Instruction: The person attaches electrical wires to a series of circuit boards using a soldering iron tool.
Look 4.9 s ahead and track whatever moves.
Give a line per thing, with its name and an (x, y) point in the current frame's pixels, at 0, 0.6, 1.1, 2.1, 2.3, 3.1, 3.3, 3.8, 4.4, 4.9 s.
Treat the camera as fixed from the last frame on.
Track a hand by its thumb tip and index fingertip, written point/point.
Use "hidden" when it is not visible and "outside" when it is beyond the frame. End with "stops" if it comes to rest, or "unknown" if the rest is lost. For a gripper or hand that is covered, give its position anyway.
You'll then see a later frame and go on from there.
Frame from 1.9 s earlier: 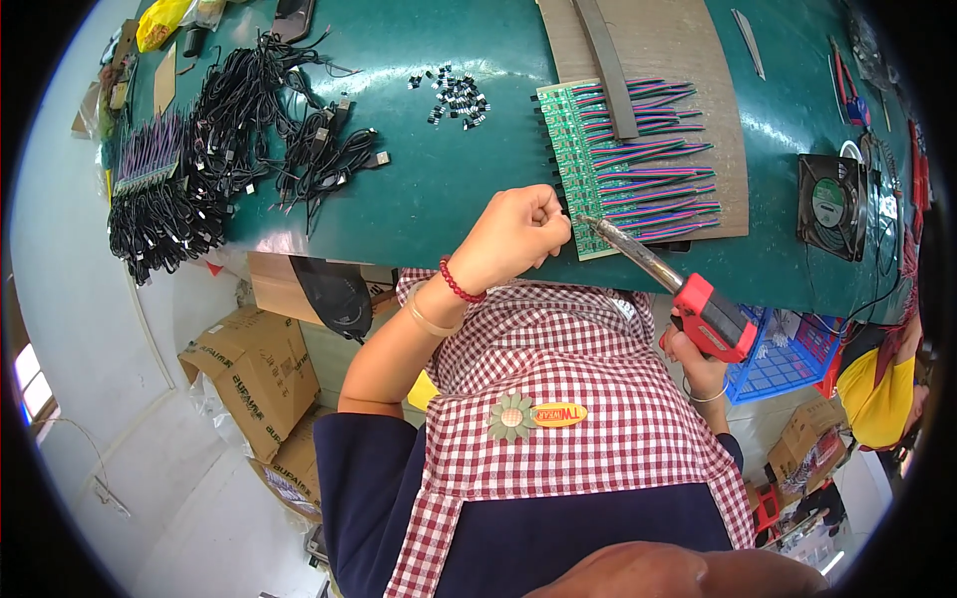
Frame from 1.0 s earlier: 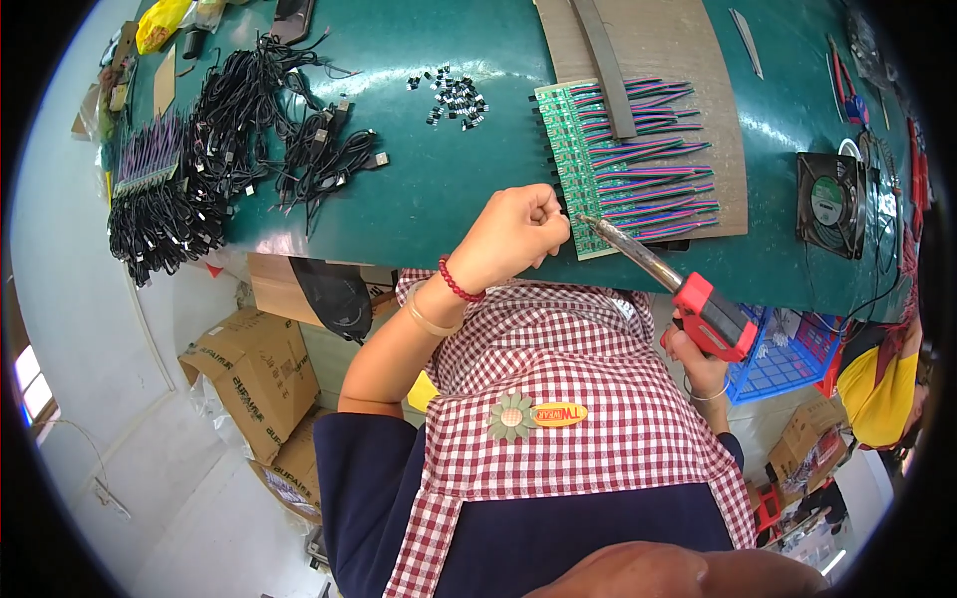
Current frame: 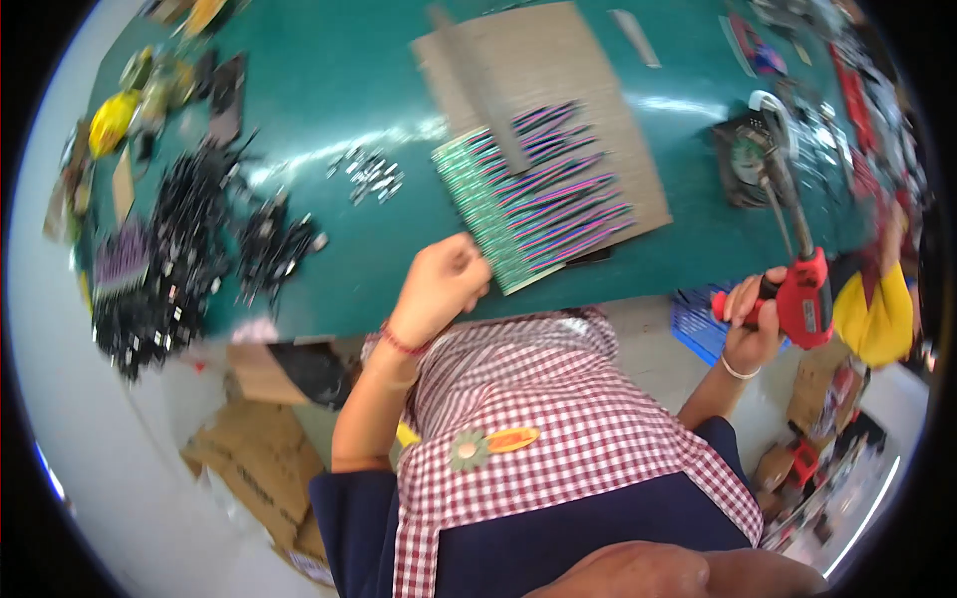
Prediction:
red soldering gun: (804, 272) (845, 242) (820, 225) (783, 230) (783, 228) (571, 248) (583, 253) (604, 249) (637, 296) (634, 300)
small black electronic component: hidden hidden hidden hidden hidden (528, 320) (533, 317) (513, 293) (495, 270) (495, 270)
left hand: (489, 265)/(480, 274) (482, 259)/(476, 268) (388, 143)/(374, 137) (375, 165)/(373, 162) (383, 161)/(377, 159) (530, 319)/(513, 304) (536, 323)/(521, 309) (496, 297)/(491, 300) (492, 270)/(487, 281) unknown
right hand: (766, 300)/(767, 265) (823, 248)/(822, 232) (792, 250)/(784, 217) (753, 269)/(743, 235) (749, 263)/(742, 227) (540, 330)/(537, 286) (543, 323)/(539, 313) (564, 312)/(569, 270) (633, 338)/(621, 312) (628, 340)/(620, 319)

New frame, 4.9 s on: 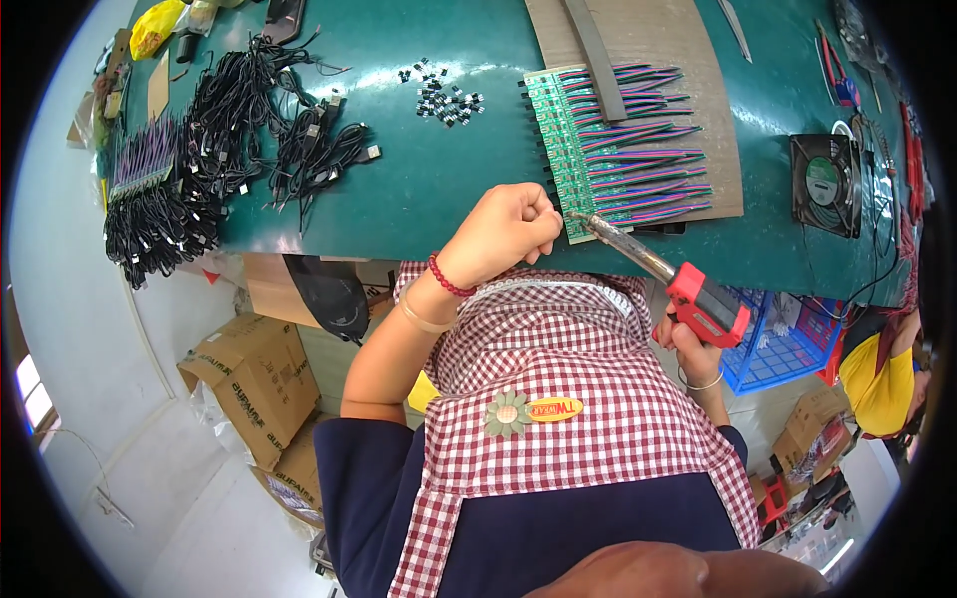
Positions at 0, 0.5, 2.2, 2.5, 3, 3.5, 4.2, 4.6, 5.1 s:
red soldering gun: (688, 287) (687, 287) (691, 292) (701, 292) (829, 315) (876, 252) (872, 298) (869, 285) (773, 233)
right hand: (674, 327)/(669, 304) (675, 329)/(671, 308) (676, 332)/(671, 314) (687, 332)/(679, 301) (801, 351)/(795, 298) (860, 252)/(855, 251) (848, 305)/(848, 277) (842, 302)/(839, 261) (696, 272)/(727, 228)

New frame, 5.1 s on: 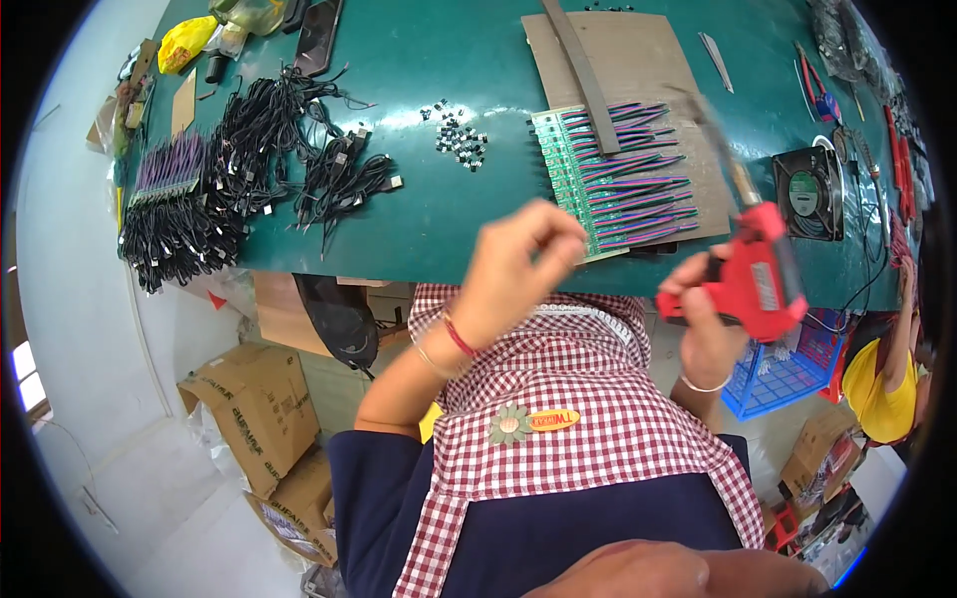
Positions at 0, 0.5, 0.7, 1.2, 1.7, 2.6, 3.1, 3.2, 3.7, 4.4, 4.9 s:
red soldering gun: (760, 242) (663, 260) (645, 259) (690, 316) (685, 322) (692, 324) (688, 323) (688, 325) (693, 323) (696, 316) (737, 287)
small black electronic component: hidden (609, 303) (597, 303) (568, 257) (569, 258) (571, 260) (572, 261) (571, 261) (570, 260) (568, 259) hidden
left hand: (575, 244)/(573, 236) (602, 314)/(596, 302) (585, 301)/(579, 300) (563, 258)/(556, 266) unknown
right hand: (693, 285)/(718, 243) (612, 312)/(620, 293) (608, 306)/(616, 296) (671, 354)/(670, 325) (664, 362)/(665, 349) (673, 361)/(674, 337) (670, 359)/(670, 349) (671, 361)/(671, 355) (673, 359)/(674, 331) (674, 353)/(675, 324) (712, 321)/(709, 293)

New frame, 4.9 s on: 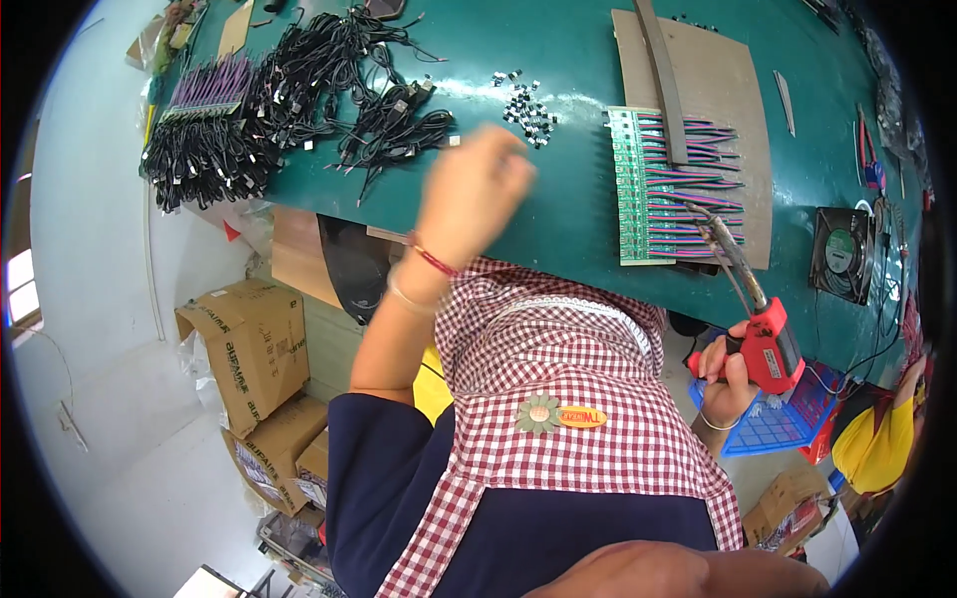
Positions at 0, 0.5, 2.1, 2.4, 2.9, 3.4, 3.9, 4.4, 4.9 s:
red soldering gun: (766, 326) (777, 318) (722, 184) (737, 193) (726, 209) (734, 168) (768, 213) (743, 225) (730, 232)
coiled black USB cable: hidden hidden (602, 246) (609, 246) (620, 255) (624, 236) (606, 141) hidden hidden
coiled black USB cable: hidden (462, 134) (481, 146) stops
left hand: (519, 168)/(510, 152) (471, 153)/(458, 119) (624, 245)/(614, 242) (644, 234)/(630, 233) (661, 255)/(653, 251) (652, 224)/(655, 215) (624, 135)/(622, 127) stops
right hand: (736, 353)/(738, 325) (747, 347)/(749, 317) (667, 244)/(675, 230) (666, 247)/(689, 217) (679, 257)/(698, 230) (688, 229)/(704, 198) (749, 256)/(748, 232) (728, 267)/(726, 260) (712, 276)/(722, 266)

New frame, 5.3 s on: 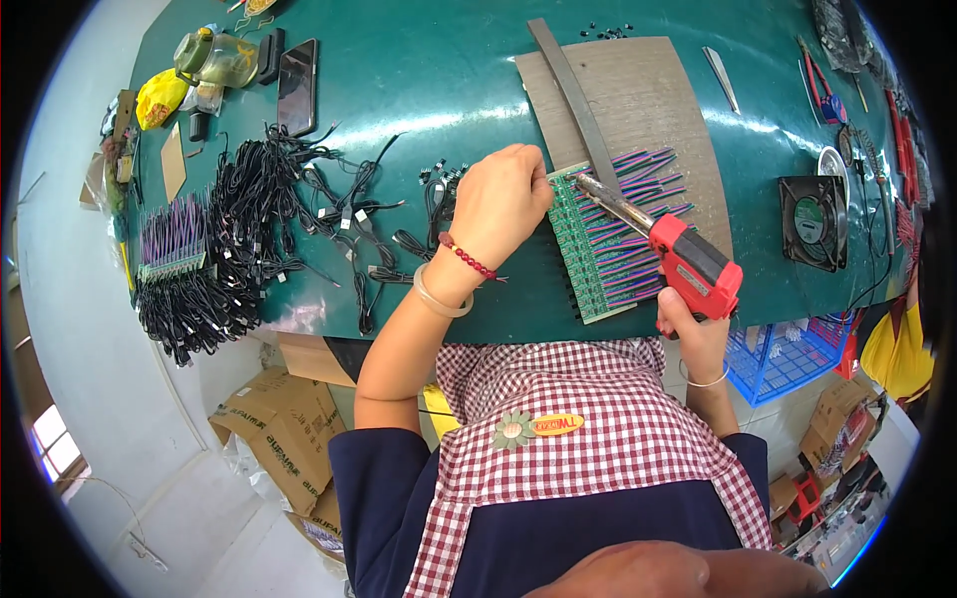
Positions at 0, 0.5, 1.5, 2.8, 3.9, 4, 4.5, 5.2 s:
red soldering gun: (674, 244) (667, 252) (715, 246) (649, 197) (678, 254) (677, 254) (669, 253) (673, 261)
coiled black USB cable: (413, 244) (413, 244) (409, 243) (541, 294) hidden hidden hidden hidden
left hand: (537, 181)/(530, 180) (538, 178)/(531, 177) (478, 286)/(478, 273) (562, 287)/(559, 284) (540, 199)/(538, 194) stops
right hand: (666, 292)/(666, 272) (654, 301)/(659, 290) (695, 292)/(692, 265) (606, 277)/(613, 256) (662, 301)/(667, 293) (661, 302)/(664, 293) (656, 299)/(662, 285) (661, 309)/(661, 294)

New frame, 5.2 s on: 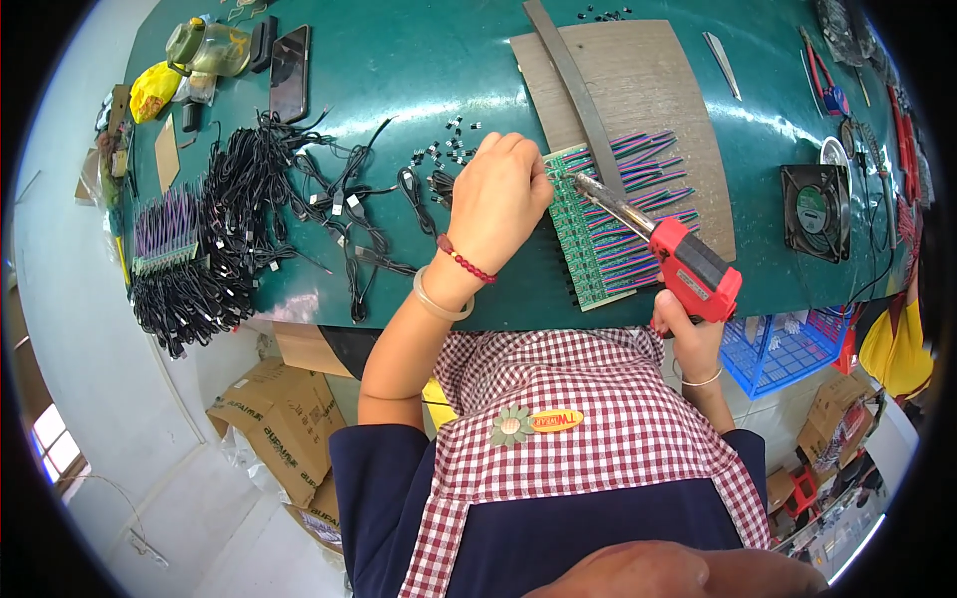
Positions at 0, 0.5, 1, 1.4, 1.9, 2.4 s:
red soldering gun: (674, 245) (681, 249) (668, 250) (685, 248) (700, 245) (725, 215)
coiled black USB cable: (381, 260) (381, 260) (381, 260) (381, 260) (381, 260) (462, 261)
right hand: (662, 295)/(662, 279) (665, 297)/(665, 272) (653, 298)/(655, 290) (666, 297)/(668, 272) (678, 291)/(679, 265) (692, 274)/(695, 238)

